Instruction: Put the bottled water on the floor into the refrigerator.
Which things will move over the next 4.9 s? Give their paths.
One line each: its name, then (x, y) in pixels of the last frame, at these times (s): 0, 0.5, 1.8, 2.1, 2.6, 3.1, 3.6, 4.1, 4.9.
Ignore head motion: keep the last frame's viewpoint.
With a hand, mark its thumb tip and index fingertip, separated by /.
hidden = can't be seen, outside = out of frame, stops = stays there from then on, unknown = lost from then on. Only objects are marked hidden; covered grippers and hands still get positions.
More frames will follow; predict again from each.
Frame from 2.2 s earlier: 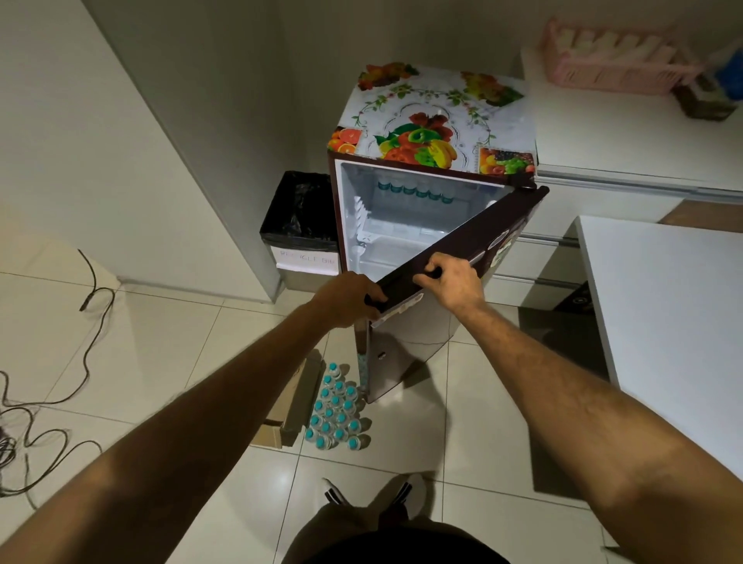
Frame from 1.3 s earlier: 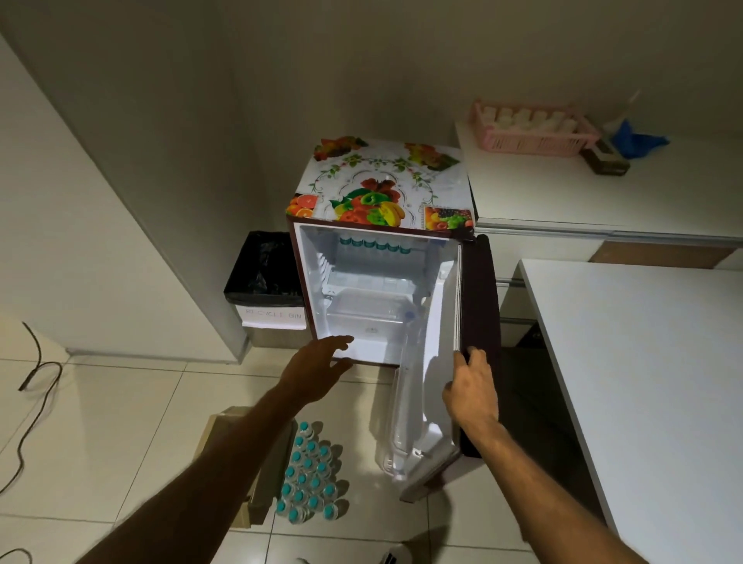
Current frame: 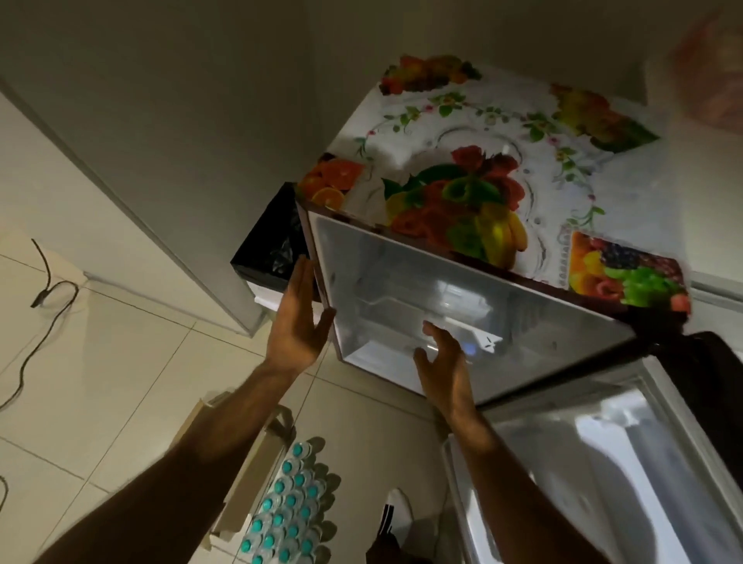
small teal-capped water bottle: (403, 226) (403, 226) (403, 226) (403, 226) (395, 234) (373, 273) stops
small teal-capped water bottle: (419, 234) (419, 234) (419, 234) (419, 234) (419, 234) (419, 234) (419, 234) (418, 231) (396, 274)
left hand: (339, 305)/(303, 259) (351, 286)/(322, 259) (337, 267)/(326, 259) stops
right hand: (418, 349)/(425, 325) (416, 319)/(421, 299) (400, 251)/(406, 234) (400, 225)/(410, 194) (398, 223)/(400, 221) (378, 253)/(378, 232) (382, 245)/(384, 228) (421, 225)/(427, 210) (399, 259)/(409, 224)

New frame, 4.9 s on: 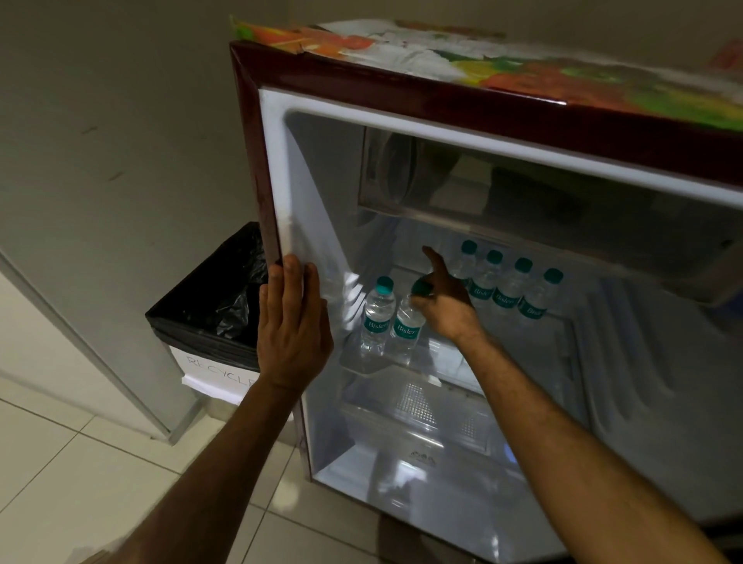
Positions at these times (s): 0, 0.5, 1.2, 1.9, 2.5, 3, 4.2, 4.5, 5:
small teal-capped water bottle: (464, 265) (464, 265) (459, 275) (447, 330) (435, 341) stops
small teal-capped water bottle: (484, 280) (484, 280) (484, 280) (484, 280) (484, 280) (484, 280) (470, 353) stops
right hand: (412, 299)/(428, 245) (421, 270)/(428, 253) (464, 268)/(474, 248) (454, 305)/(476, 272) (433, 318)/(460, 281) (473, 271)/(490, 262) (470, 326)/(494, 306) (467, 328)/(493, 302) (479, 316)/(494, 300)

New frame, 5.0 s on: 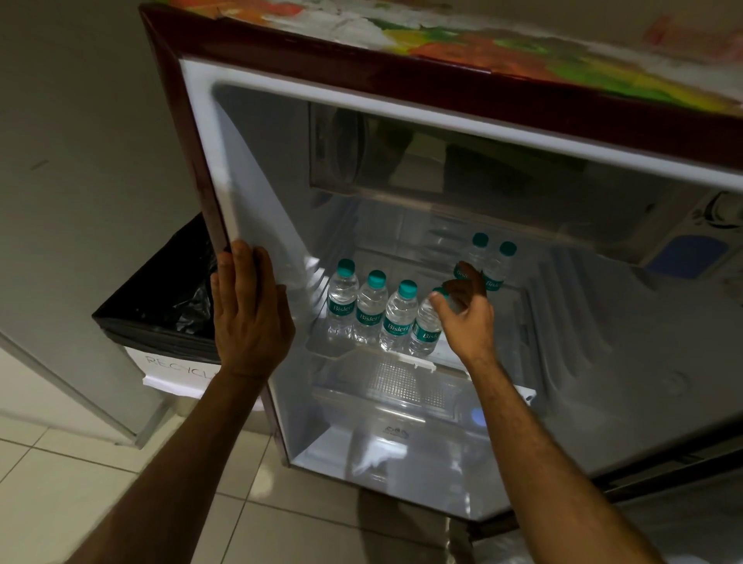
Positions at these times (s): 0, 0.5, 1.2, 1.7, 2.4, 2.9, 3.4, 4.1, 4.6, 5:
small teal-capped water bottle: (472, 258) (472, 258) (473, 281) (461, 332) stops
small teal-capped water bottle: (497, 270) (497, 270) (497, 270) (497, 270) (497, 270) (493, 273) (509, 306) (489, 342) stops
left hand: (275, 283)/(247, 248) (275, 284)/(247, 247) (274, 284)/(247, 250) (272, 283)/(244, 248) (273, 283)/(247, 248) (273, 284)/(247, 249) (272, 284)/(247, 249) (272, 284)/(248, 248) (275, 286)/(252, 248) (244, 399)/(229, 356)
right hand: (440, 291)/(453, 275) (466, 235)/(482, 230) (491, 262)/(500, 242) (469, 310)/(497, 274) (516, 242)/(510, 243) (498, 260)/(509, 245) (515, 291)/(538, 271) (494, 320)/(518, 304) (471, 382)/(508, 352) (348, 477)/(349, 446)

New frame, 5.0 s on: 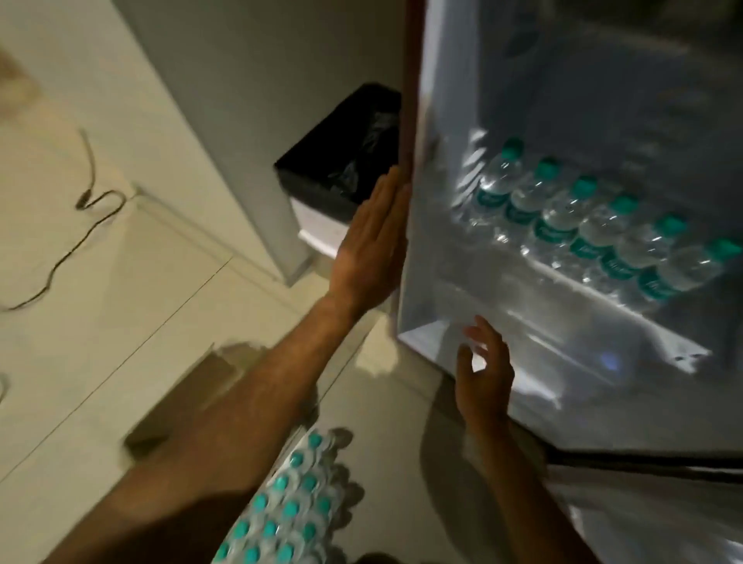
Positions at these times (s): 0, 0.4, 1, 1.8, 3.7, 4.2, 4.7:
small teal-capped water bottle: (319, 442) (319, 442) (319, 443) (452, 354) hidden hidden (551, 112)
small teal-capped water bottle: hidden hidden (306, 454) (405, 323) (480, 180) stops
left hand: (390, 247)/(388, 203) (307, 426)/(315, 407) (306, 456)/(308, 448) (394, 303)/(416, 277) (490, 126)/(492, 114) (488, 127)/(493, 113) (494, 133)/(499, 112)
right hand: (459, 349)/(468, 324) (360, 424)/(356, 411) (328, 453)/(317, 430) (466, 337)/(470, 313) unknown

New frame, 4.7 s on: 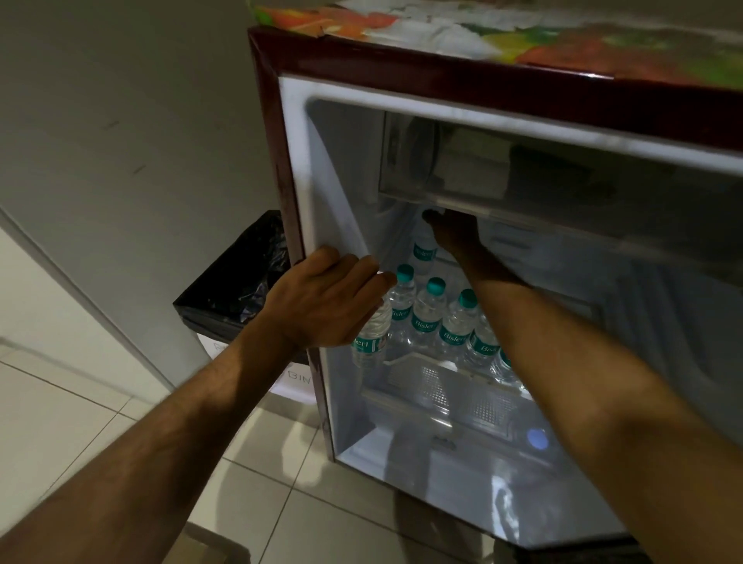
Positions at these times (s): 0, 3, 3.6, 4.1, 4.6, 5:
small teal-capped water bottle: (371, 331) (449, 249) stops
left hand: (379, 287)/(379, 268) (370, 284)/(371, 235) (275, 487)/(272, 443) outside outside outside
right hand: (428, 210)/(436, 211) (439, 217)/(440, 225) (354, 427)/(350, 412) outside outside outside

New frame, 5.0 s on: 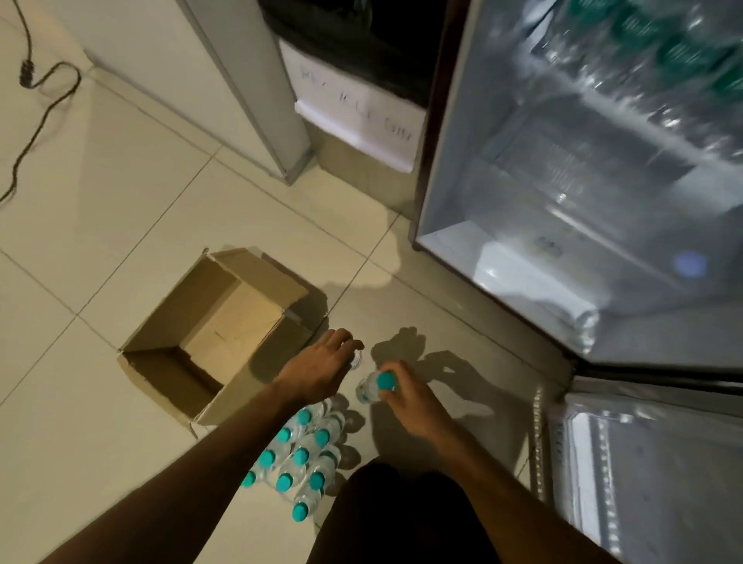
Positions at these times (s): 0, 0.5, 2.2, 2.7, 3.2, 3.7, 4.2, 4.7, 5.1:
small teal-capped water bottle: (374, 386) (601, 221) hidden hidden hidden hidden hidden hidden hidden
small teal-capped water bottle: (352, 359) (522, 156) outside outside outside outside outside outside outside
left hand: (356, 358)/(362, 341) (531, 112)/(569, 64) outside outside outside outside outside outside outside
right hand: (381, 388)/(382, 370) (582, 197)/(577, 176) unknown

